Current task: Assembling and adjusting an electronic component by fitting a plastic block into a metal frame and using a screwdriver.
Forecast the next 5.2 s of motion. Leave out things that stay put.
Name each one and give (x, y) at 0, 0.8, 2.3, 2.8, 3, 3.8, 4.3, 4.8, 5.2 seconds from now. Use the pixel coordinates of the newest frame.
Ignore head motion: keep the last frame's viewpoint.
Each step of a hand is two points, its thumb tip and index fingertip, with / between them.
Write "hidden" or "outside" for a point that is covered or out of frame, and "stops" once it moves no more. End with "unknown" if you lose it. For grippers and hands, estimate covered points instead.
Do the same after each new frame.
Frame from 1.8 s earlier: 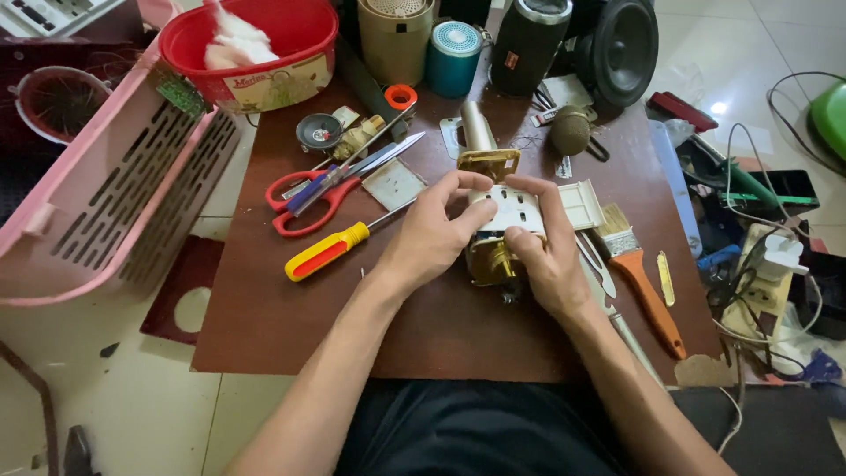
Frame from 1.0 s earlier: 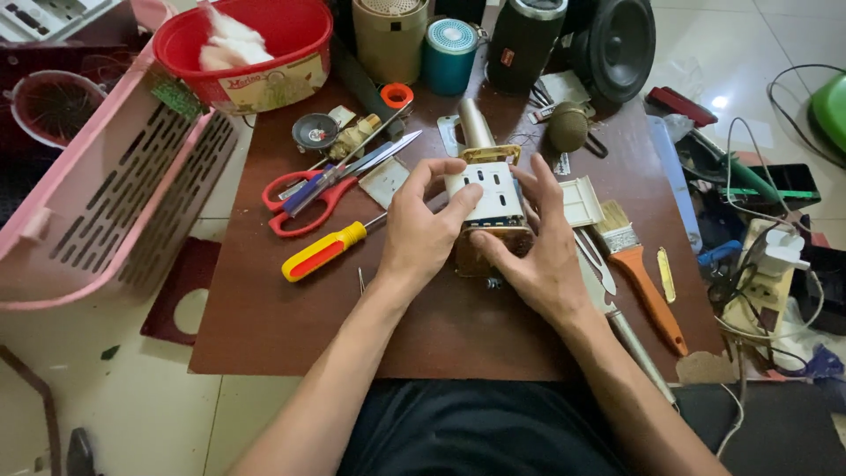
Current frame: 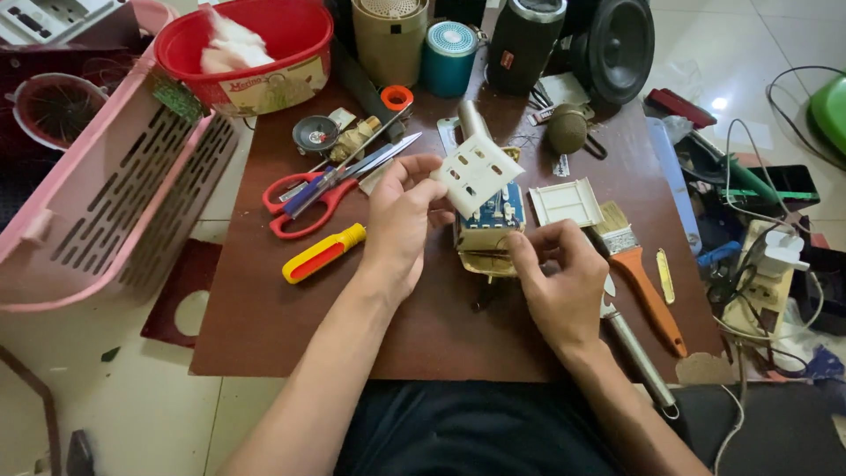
white slotted plastic panel: (476, 173) (446, 173) (499, 181) (491, 197) stops
left hand: (445, 183)/(438, 162) (420, 181)/(411, 165) (483, 208)/(468, 167) (480, 221)/(463, 188) (479, 220)/(461, 189) (465, 203)/(468, 174) (470, 196)/(470, 163) (473, 201)/(467, 167) (468, 166)/(445, 145)
right hand: (513, 235)/(524, 242) (535, 235)/(512, 243) (530, 161)/(528, 149) (520, 181)/(513, 166) (522, 180)/(513, 162) (518, 185)/(513, 169) (526, 184)/(519, 167) (523, 182)/(521, 167) (515, 186)/(515, 167)

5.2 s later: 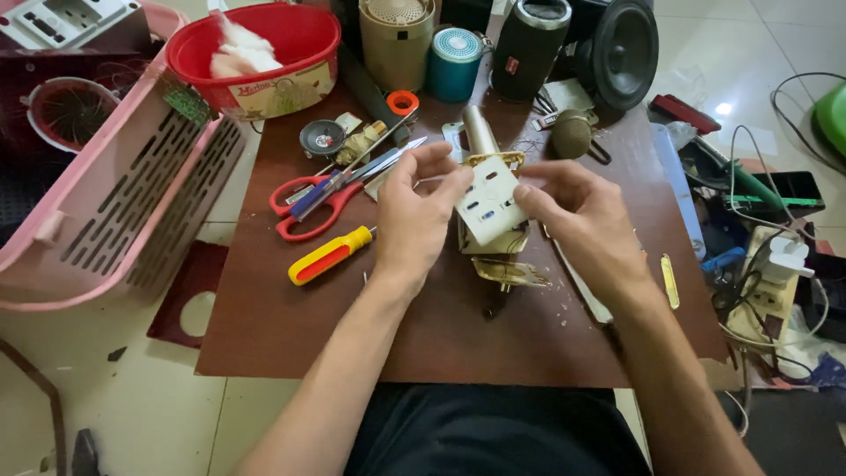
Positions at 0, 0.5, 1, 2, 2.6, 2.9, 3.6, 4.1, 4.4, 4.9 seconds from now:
white slotted plastic panel: (490, 200) (495, 168) (497, 196) (496, 203) (492, 203) (492, 204) (484, 169) (483, 169) (483, 174) hidden
cream speaker block with circuit board: (493, 235) (493, 235) (493, 235) (499, 225) (495, 225) (495, 225) (484, 186) (481, 185) (480, 192) (457, 204)
gold end plate with black-tipped stem: (510, 272) (510, 272) (510, 272) (510, 272) (510, 272) (510, 271) (479, 211) (474, 206) (478, 215) (489, 208)
left hand: (472, 170)/(449, 148) (477, 169)/(473, 156) (481, 179)/(469, 160) (480, 214)/(472, 174) (477, 292)/(489, 245) (494, 306)/(503, 271) (459, 213)/(449, 202) (456, 196)/(443, 187) (466, 195)/(446, 186) (486, 191)/(448, 171)
right hand: (517, 190)/(518, 171) (535, 171)/(544, 179) (525, 198)/(529, 210) (519, 205)/(520, 163) (528, 210)/(510, 192) (526, 211)/(509, 195) (513, 178)/(501, 161) (488, 205)/(498, 160) (504, 191)/(498, 163) (512, 174)/(489, 168)

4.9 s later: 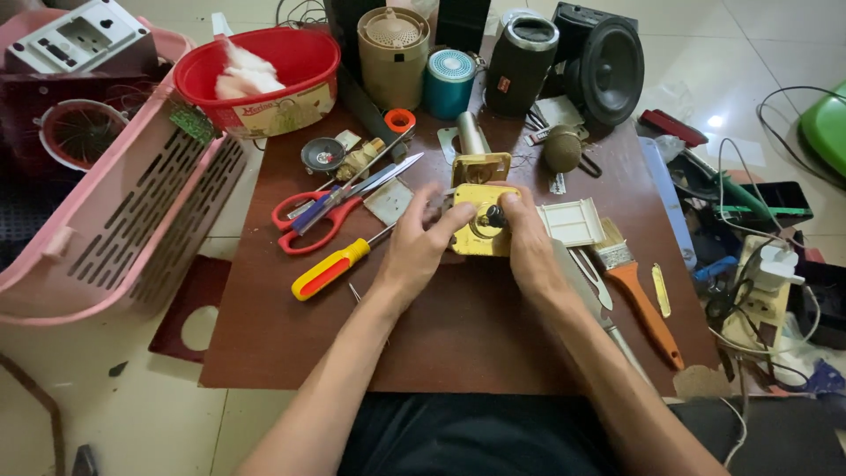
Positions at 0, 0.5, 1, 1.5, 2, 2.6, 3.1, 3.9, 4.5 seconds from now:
cream speaker block with circuit board: (452, 217) (452, 219) (453, 220) (454, 221) (456, 222) (461, 230) (465, 228) (520, 213) (520, 212)
gold end plate with black-tipped stem: (484, 221) (483, 226) (477, 227) (476, 225) (480, 233) (487, 242) (495, 237) (553, 210) (550, 207)
metal microphone handle with gold plate: (476, 151) (476, 151) (476, 151) (476, 151) (476, 151) (476, 151) (476, 151) (461, 159) (460, 159)
left hand: (479, 205)/(444, 186) (482, 216)/(469, 185) (475, 214)/(466, 188) (473, 208)/(467, 189) (476, 220)/(471, 191) (488, 228)/(477, 193) (507, 236)/(482, 191) (558, 248)/(526, 168) (568, 229)/(519, 176)
right hand: (505, 188)/(483, 182) (504, 189)/(481, 181) (504, 187)/(474, 181) (497, 191)/(472, 188) (516, 190)/(477, 183) (519, 201)/(494, 196) (520, 194)/(497, 196) (541, 180)/(499, 190) (540, 208)/(508, 218)

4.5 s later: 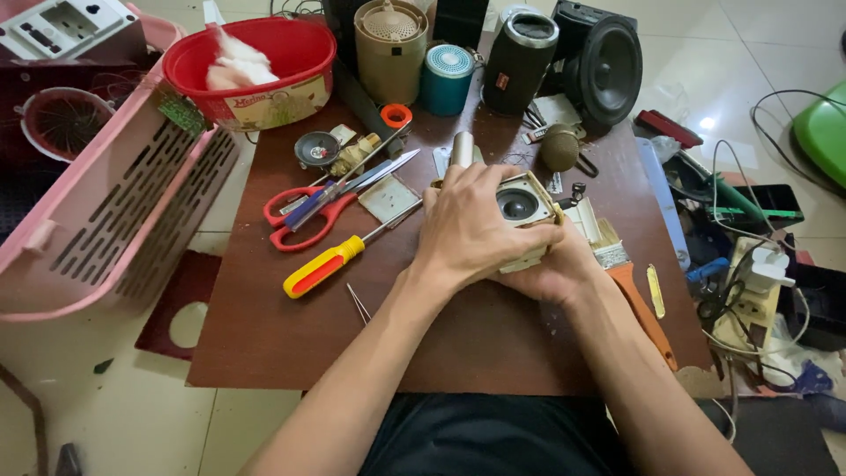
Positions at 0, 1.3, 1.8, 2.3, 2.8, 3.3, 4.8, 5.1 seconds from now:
cream speaker block with circuit board: (520, 212) (506, 216) (482, 223) (474, 229) (474, 218) stops
gold end plate with black-tipped stem: (550, 206) (539, 212) (517, 219) (513, 223) (505, 229) (494, 251) stops
left hand: (571, 230)/(521, 175) (546, 240)/(511, 177) (524, 265)/(498, 177) (517, 267)/(497, 180) (506, 234)/(486, 185) (497, 231)/(487, 191) stops
right hand: (538, 207)/(506, 217) (528, 197)/(489, 216) (524, 186)/(484, 209) (529, 189)/(495, 207) (533, 184)/(509, 189) (515, 213)/(502, 198) (517, 210)/(496, 195) (528, 227)/(507, 180)

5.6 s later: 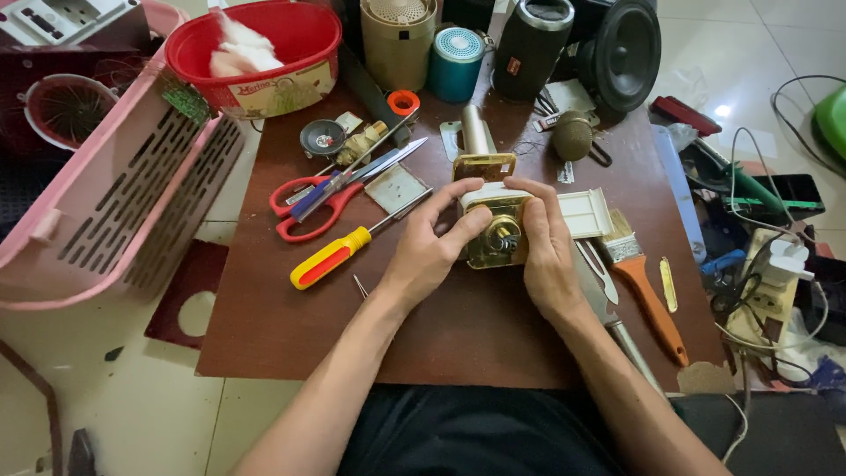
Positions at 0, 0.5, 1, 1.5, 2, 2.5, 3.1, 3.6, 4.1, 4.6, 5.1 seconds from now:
white slotted plastic panel: (494, 193) (499, 203) (503, 211) (504, 202) stops
cream speaker block with circuit board: (476, 208) (482, 218) (488, 229) (486, 217) stops
gold end plate with black-tipped stem: (498, 233) (497, 245) (501, 254) (500, 243) (497, 237) (496, 247) stops
left hand: (495, 215)/(485, 180) (497, 226)/(491, 189) (501, 241)/(496, 194) (502, 223)/(499, 190) (487, 228)/(497, 189) (479, 244)/(492, 197) (477, 240)/(492, 193) (475, 239)/(492, 192) (476, 239)/(493, 195) (476, 235)/(495, 191) (489, 222)/(498, 188)
right hand: (526, 201)/(497, 179) (512, 218)/(514, 197) (512, 233)/(524, 204) (505, 209)/(511, 190) (493, 207)/(499, 199) (497, 221)/(498, 195) (484, 218)/(499, 186) (490, 214)/(503, 201) (491, 217)/(519, 204) stops

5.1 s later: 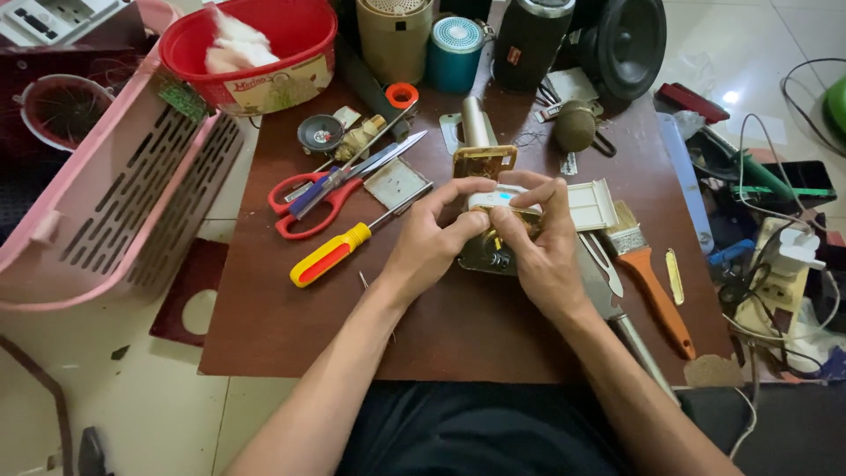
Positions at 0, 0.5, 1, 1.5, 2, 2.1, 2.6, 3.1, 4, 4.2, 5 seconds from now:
white slotted plastic panel: (500, 198) (500, 199) (501, 199) (501, 202) (496, 186) (496, 185) hidden hidden hidden hidden (511, 168)
cream speaker block with circuit board: (484, 213) (481, 214) (484, 213) (483, 215) (470, 208) (471, 207) (474, 204) (475, 216) (482, 227) (482, 234) hidden
gold end plate with black-tipped stem: (494, 241) (493, 241) (496, 243) (495, 244) (497, 226) (497, 226) (505, 216) (513, 211) (520, 212) (511, 207) (510, 208)
left hand: (489, 217)/(497, 182) (490, 217)/(495, 184) (490, 217)/(497, 185) (506, 221)/(497, 182) (502, 233)/(498, 174) (502, 230)/(497, 172) (490, 216)/(489, 169) (537, 273)/(496, 156) (540, 261)/(495, 167) (534, 261)/(481, 158) (386, 173)/(395, 172)
right hand: (494, 209)/(517, 204) (511, 211)/(518, 204) (519, 218)/(533, 210) (517, 215)/(531, 209) (521, 193)/(529, 192) (518, 192)/(529, 192) (533, 173)/(537, 177) (538, 171)/(538, 176) (542, 170)/(546, 175) stops

